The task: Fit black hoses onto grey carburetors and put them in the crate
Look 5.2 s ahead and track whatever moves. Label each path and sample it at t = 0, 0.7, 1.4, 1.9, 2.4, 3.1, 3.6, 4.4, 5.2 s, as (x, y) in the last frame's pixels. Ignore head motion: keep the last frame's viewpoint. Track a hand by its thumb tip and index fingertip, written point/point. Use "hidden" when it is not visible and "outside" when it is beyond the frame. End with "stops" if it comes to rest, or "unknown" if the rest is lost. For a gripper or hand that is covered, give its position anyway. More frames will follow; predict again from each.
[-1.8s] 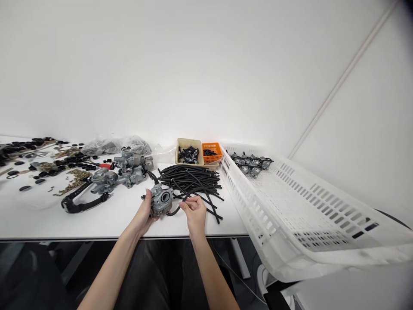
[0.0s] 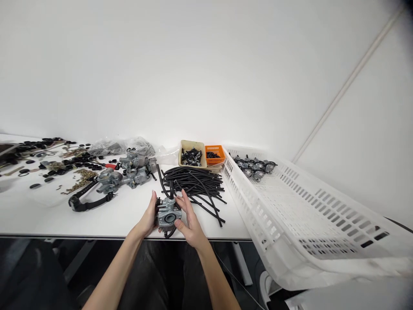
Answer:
grey carburetor with black hoses: (167, 214) (166, 219) (170, 216) (168, 199) (162, 193) (164, 194) (168, 198) (169, 216) (169, 213)
left hand: (159, 192)/(175, 207) (159, 191)/(170, 203) (166, 197)/(173, 207) (167, 193)/(166, 195) (162, 192)/(155, 194) (163, 192)/(162, 195) (168, 193)/(167, 198) (164, 193)/(174, 212) (163, 193)/(175, 210)
right hand: (175, 222)/(183, 191) (165, 238)/(178, 194) (170, 226)/(183, 188) (180, 205)/(184, 190) (177, 210)/(170, 205) (175, 212)/(170, 207) (179, 206)/(178, 208) (177, 191)/(172, 180) (174, 191)/(179, 186)

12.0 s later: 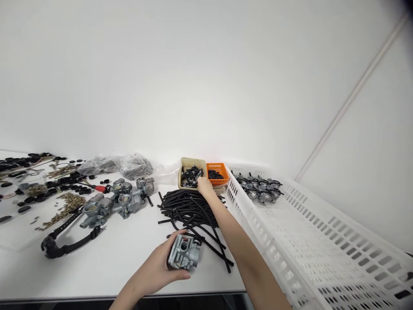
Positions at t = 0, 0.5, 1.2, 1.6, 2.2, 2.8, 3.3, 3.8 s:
small metal cap with black rubber boot: hidden (202, 174) (206, 234) (205, 239) stops
black wristwatch: (54, 248) (54, 248) (54, 248) (54, 248) (108, 248) (138, 275) (113, 260) hidden
left hand: (187, 276)/(186, 231) (188, 275)/(187, 233) (185, 277)/(180, 227) (49, 248)/(54, 233) (106, 227)/(113, 226) (119, 250)/(142, 245) (109, 247)/(111, 241) unknown
right hand: (197, 185)/(196, 183) (200, 176)/(200, 175) (212, 232)/(209, 225) (213, 234)/(209, 228) stops

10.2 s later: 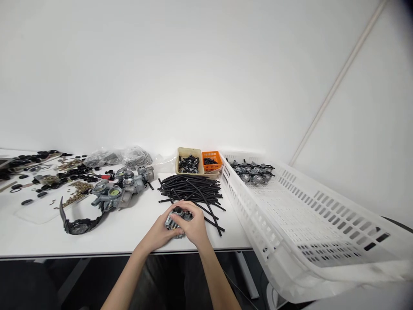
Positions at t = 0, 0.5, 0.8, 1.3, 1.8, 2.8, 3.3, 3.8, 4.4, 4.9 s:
left hand: (183, 228)/(181, 203) (181, 224)/(182, 206) (182, 225)/(180, 201) (181, 223)/(181, 201) (182, 224)/(182, 201) (181, 221)/(181, 200) (183, 223)/(181, 199) (149, 200)/(138, 183) (136, 199)/(121, 210) (140, 199)/(130, 180)
right hand: (172, 215)/(173, 209) (171, 213)/(174, 207) (180, 210)/(181, 210) (172, 210)/(173, 206) (179, 213)/(180, 211) (175, 211)/(176, 206) (182, 215)/(186, 197) (183, 214)/(182, 206) stops

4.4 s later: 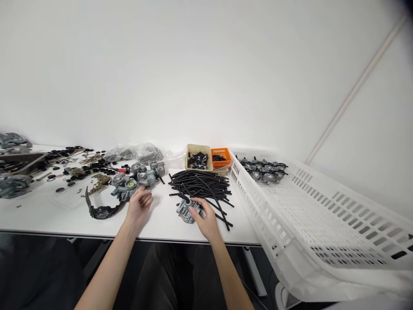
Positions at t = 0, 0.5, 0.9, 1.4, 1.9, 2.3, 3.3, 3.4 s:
left hand: (150, 191)/(137, 200) (153, 191)/(143, 173) (152, 190)/(147, 185) (154, 191)/(145, 173) (154, 193)/(146, 192) (154, 189)/(146, 173) (174, 207)/(175, 190) (175, 206)/(178, 194)

